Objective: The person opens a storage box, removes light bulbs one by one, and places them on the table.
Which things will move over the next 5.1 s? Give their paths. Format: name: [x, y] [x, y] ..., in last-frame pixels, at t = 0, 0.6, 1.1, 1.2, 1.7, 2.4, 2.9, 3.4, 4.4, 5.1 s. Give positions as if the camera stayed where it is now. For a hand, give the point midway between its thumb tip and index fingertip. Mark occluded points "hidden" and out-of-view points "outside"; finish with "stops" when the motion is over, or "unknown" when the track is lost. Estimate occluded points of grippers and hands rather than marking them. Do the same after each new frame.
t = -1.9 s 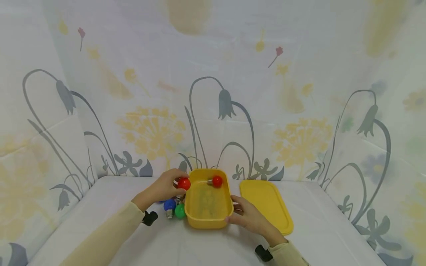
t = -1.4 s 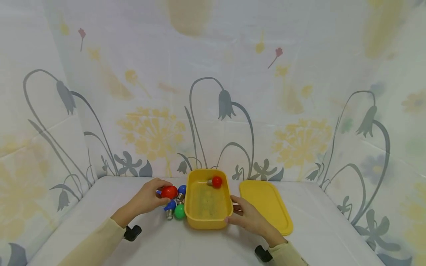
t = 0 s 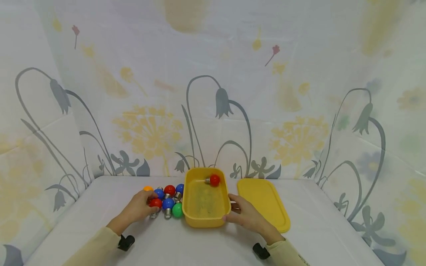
red light bulb: [214, 180] [214, 180] [214, 180] [214, 180] [214, 180] [214, 180] [214, 180] [214, 179] [215, 184] [215, 190]
left hand: [161, 203] [160, 201] [163, 190] [165, 188] [187, 178] [210, 174] [216, 173] [219, 180] [220, 186] [221, 191]

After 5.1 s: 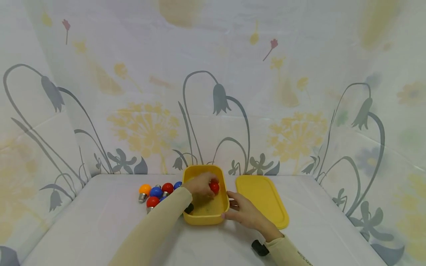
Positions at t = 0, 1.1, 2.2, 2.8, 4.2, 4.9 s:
red light bulb: [214, 188] [215, 182] [191, 184] [164, 192] [138, 209] [140, 210]
left hand: [219, 189] [219, 183] [197, 183] [169, 193] [144, 208] [145, 210]

